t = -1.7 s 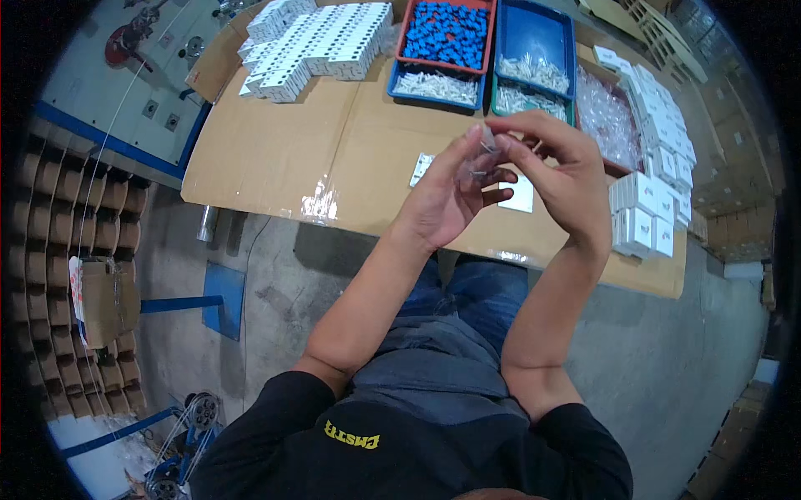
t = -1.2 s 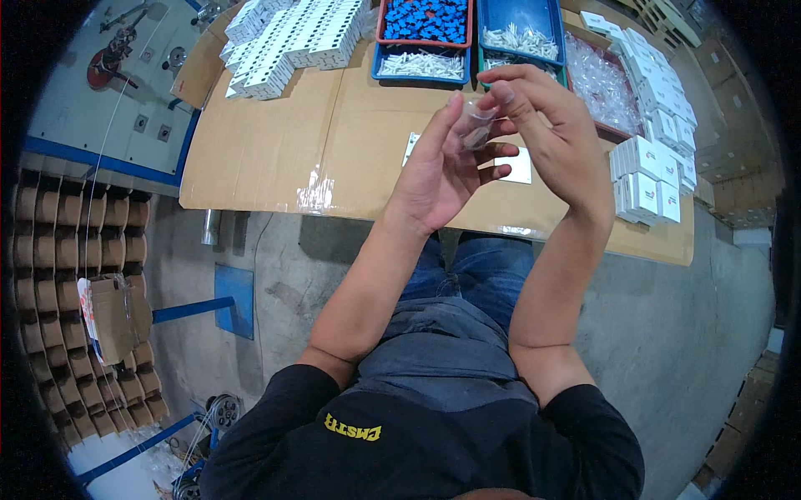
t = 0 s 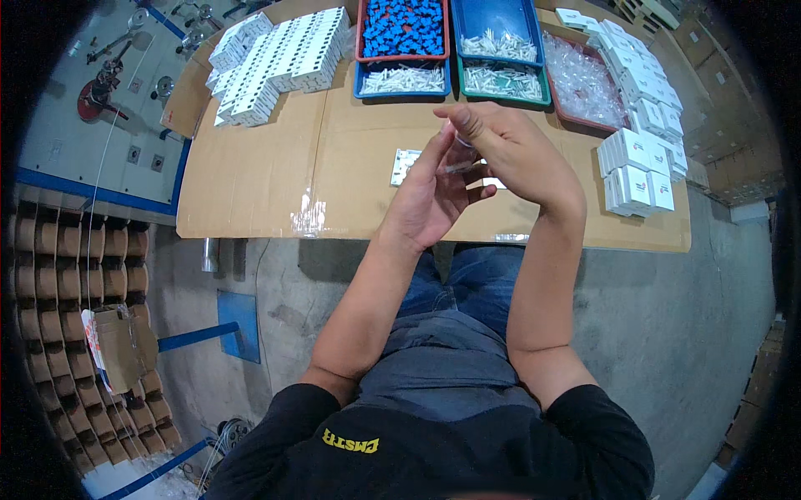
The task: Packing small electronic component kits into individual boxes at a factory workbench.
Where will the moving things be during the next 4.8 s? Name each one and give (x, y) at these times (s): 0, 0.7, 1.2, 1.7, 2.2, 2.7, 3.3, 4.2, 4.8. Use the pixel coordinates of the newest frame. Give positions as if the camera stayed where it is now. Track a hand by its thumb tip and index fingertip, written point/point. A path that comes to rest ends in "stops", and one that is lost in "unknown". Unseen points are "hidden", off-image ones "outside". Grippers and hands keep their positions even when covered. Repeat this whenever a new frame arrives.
small clear zip bag: (459, 154) (454, 162) (438, 167) (439, 194) (441, 206) (447, 200) (440, 181) (432, 122) (426, 123)
small white fastener: hidden hidden hidden hidden hidden (516, 52) (515, 55) (435, 135) hidden
left hand: (437, 124)/(474, 136) (436, 133)/(466, 144) (419, 141)/(451, 142) (420, 181)/(452, 188) (432, 194)/(458, 205) (437, 187)/(464, 198) (422, 166)/(452, 170) (406, 96)/(457, 103) (389, 90)/(443, 86)
right hand: (448, 114)/(439, 119) (450, 117)/(447, 138) (440, 132)/(437, 138) (512, 67)/(511, 70) (519, 58)/(517, 59) (518, 53)/(519, 49) (521, 56)/(516, 50) (446, 102)/(449, 94) (423, 101)/(438, 99)

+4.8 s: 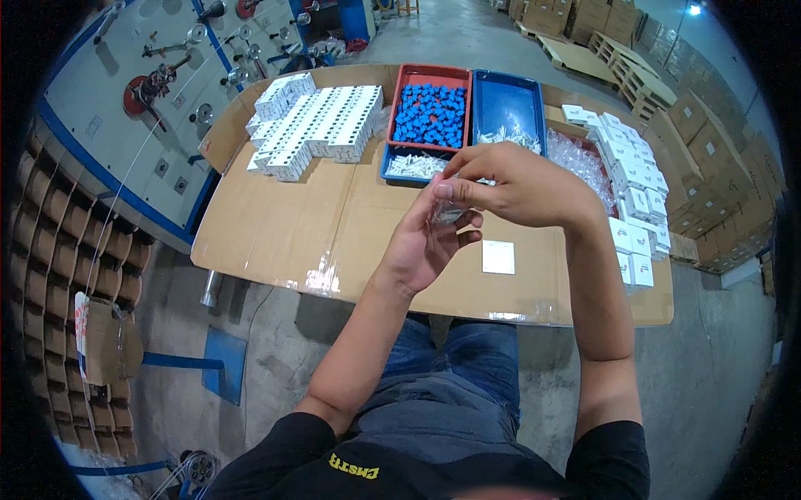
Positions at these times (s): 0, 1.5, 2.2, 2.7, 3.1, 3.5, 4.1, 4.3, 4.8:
small clear zip bag: (448, 210) (437, 264) (445, 285) (443, 287) (443, 282) (433, 277) (462, 212) (461, 218) (463, 223)
white wall plug: hidden hidden hidden (525, 179) (528, 160) (529, 162) (537, 158) (513, 177) (468, 208)
left hand: (423, 179)/(464, 181) (423, 247)/(453, 252) (435, 268)/(455, 282) (436, 270)/(453, 285) (433, 265)/(452, 277) (420, 260)/(443, 268) (433, 195)/(473, 200) (435, 197)/(477, 206) (446, 200)/(478, 210)
right hand: (450, 194)/(459, 192) (472, 205)/(468, 210) (524, 177)/(532, 171) (525, 183)/(528, 173) (522, 161)/(527, 160) (530, 158)/(527, 159) (546, 160)/(546, 152) (520, 181)/(520, 169) (480, 201)/(475, 193)

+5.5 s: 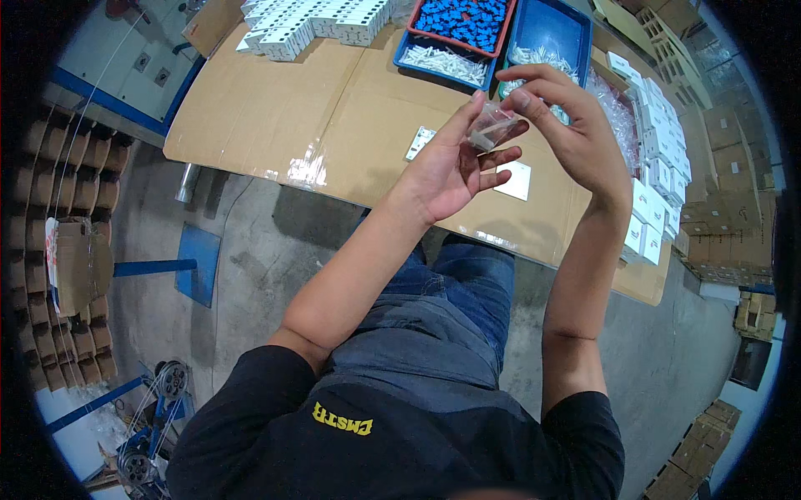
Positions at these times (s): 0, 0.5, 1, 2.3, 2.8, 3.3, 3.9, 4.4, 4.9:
small clear zip bag: (491, 127) (487, 134) (489, 131) (436, 196) (434, 189) (433, 192) (460, 70) (540, 113) (548, 133)
thin white screw: hidden hidden hidden hidden hidden (460, 64) (512, 13) (603, 104) (558, 119)
left hand: (472, 95)/(509, 115) (471, 105)/(504, 118) (462, 99)/(510, 122) (425, 173)/(453, 193) (422, 171)/(452, 189) (424, 172)/(452, 191) (423, 46)/(475, 48) (509, 71)/(559, 96) (517, 89)/(565, 121)
right hand: (517, 100)/(513, 100) (499, 103)/(480, 125) (491, 135)/(485, 114) (476, 70)/(475, 71) (475, 68)/(474, 67) (462, 65)/(465, 63) (521, 28)/(515, 21) (636, 120)/(629, 100) (569, 114)/(578, 107)

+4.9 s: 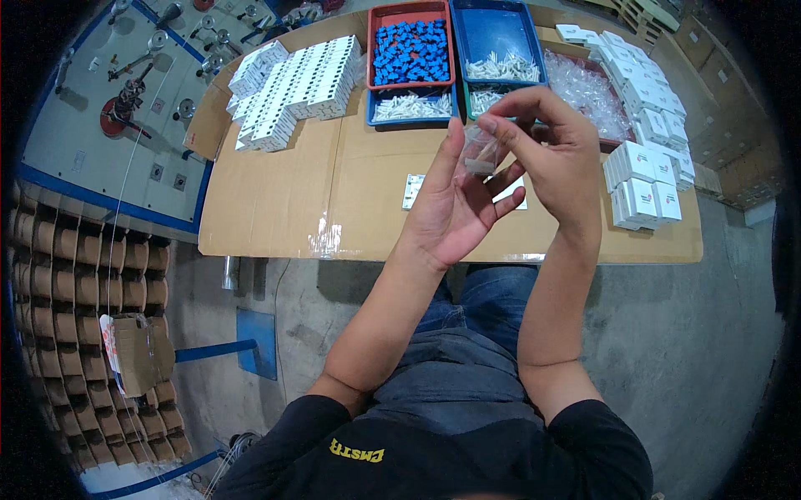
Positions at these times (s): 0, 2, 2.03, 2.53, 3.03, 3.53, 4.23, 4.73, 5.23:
small clear zip bag: (482, 150) (468, 156) (468, 155) (456, 154) (445, 154) (439, 157) (441, 159) (443, 164) (437, 160)
left hand: (438, 124)/(499, 129) (457, 153)/(460, 148) (457, 153)/(459, 148) (444, 154)/(447, 145) (428, 152)/(430, 143) (420, 152)/(422, 143) (421, 153)/(418, 142) (427, 157)/(423, 147) (423, 151)/(421, 143)
right hand: (489, 124)/(497, 113) (491, 149)/(489, 138) (490, 148)/(489, 138) (476, 141)/(476, 132) (465, 144)/(466, 137) (461, 145)/(464, 135) (457, 143)/(462, 135) (458, 149)/(460, 140) (451, 144)/(456, 141)

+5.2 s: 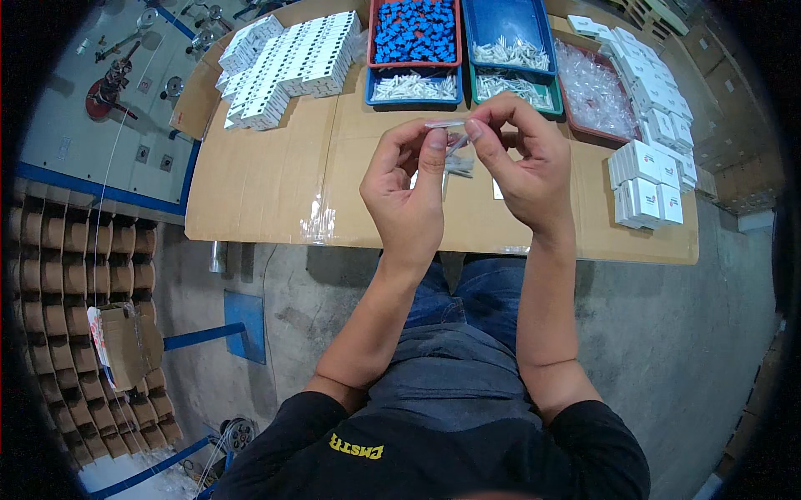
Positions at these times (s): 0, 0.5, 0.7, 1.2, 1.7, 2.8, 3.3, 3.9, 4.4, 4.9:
small clear zip bag: (454, 145) (464, 153) (463, 153) (454, 154) (453, 142) (420, 143) (425, 185) stops
left hand: (440, 134)/(437, 125) (446, 139)/(443, 125) (441, 140)/(438, 125) (442, 142)/(438, 134) (439, 126)/(437, 119) (402, 132)/(427, 137) (419, 181)/(418, 174) (419, 186)/(416, 180) (420, 188)/(418, 181) (422, 190)/(424, 181)
right hand: (471, 129)/(476, 126) (472, 134)/(478, 130) (472, 134)/(477, 131) (463, 143)/(471, 139) (455, 132)/(462, 130) (455, 147)/(434, 138) (434, 185)/(434, 178) (438, 180)/(437, 176) (440, 180)/(436, 178) (443, 185)/(442, 183)

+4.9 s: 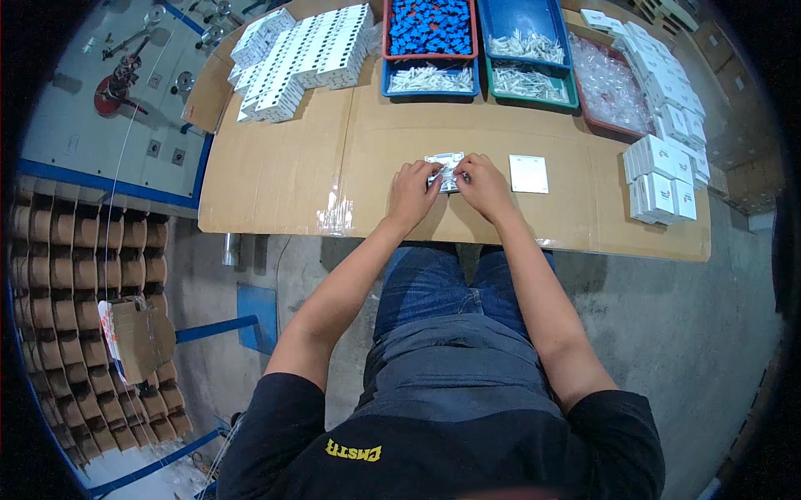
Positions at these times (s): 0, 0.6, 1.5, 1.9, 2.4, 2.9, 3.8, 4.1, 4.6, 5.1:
left hand: (440, 181)/(442, 172) (438, 176)/(440, 170) (447, 198)/(441, 183) (449, 197)/(439, 181) (449, 197)/(438, 181) (451, 203)/(440, 188) (452, 203)/(449, 178) (453, 201)/(433, 159) stops
right hand: (460, 175)/(459, 174) (462, 173)/(459, 174) (465, 180)/(463, 179) (466, 176)/(468, 171) (465, 177)/(468, 175) (467, 184)/(461, 179) (471, 183)/(473, 179) (470, 183)/(476, 175) (485, 137)/(486, 136) outside

